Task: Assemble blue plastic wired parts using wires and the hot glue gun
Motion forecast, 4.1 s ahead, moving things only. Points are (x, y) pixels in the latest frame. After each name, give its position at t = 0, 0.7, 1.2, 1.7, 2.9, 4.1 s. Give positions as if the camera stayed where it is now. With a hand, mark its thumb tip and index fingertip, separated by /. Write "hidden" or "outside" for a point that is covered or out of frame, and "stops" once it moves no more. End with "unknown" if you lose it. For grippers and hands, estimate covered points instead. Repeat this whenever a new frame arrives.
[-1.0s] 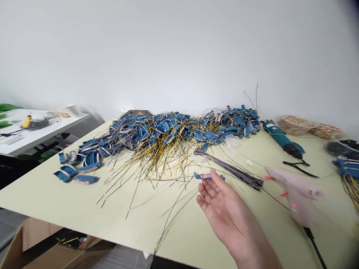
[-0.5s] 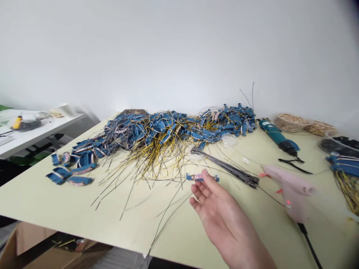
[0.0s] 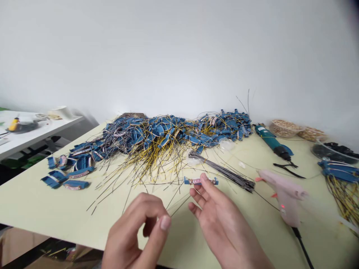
blue plastic wired part: (201, 181) (313, 97) hidden outside outside outside
pink hot glue gun: (286, 194) (286, 194) (286, 194) (298, 188) (258, 141) (257, 142)
left hand: (164, 215)/(166, 231) (172, 180)/(173, 185) unknown
right hand: (202, 174)/(199, 180) (320, 98)/(325, 99) unknown

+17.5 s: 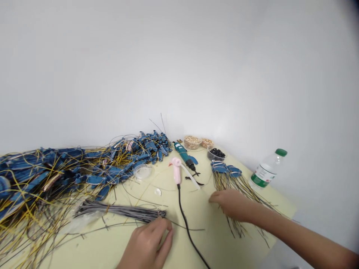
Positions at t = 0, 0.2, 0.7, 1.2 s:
right hand: (217, 211)/(213, 203) (225, 209)/(222, 203) (211, 197)/(210, 191) (222, 206)/(220, 200)

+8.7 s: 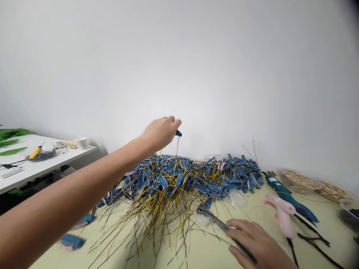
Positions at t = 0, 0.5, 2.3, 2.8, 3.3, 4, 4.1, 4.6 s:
blue plastic wired part: (176, 132) (228, 144) (254, 239) (244, 237) (242, 232) (243, 224) (244, 223) (239, 231)
left hand: (174, 129)/(175, 130) (211, 137)/(215, 125) (241, 236)/(228, 219) (231, 232)/(219, 215) unknown
right hand: (236, 245)/(227, 237) (272, 186)/(264, 178) unknown

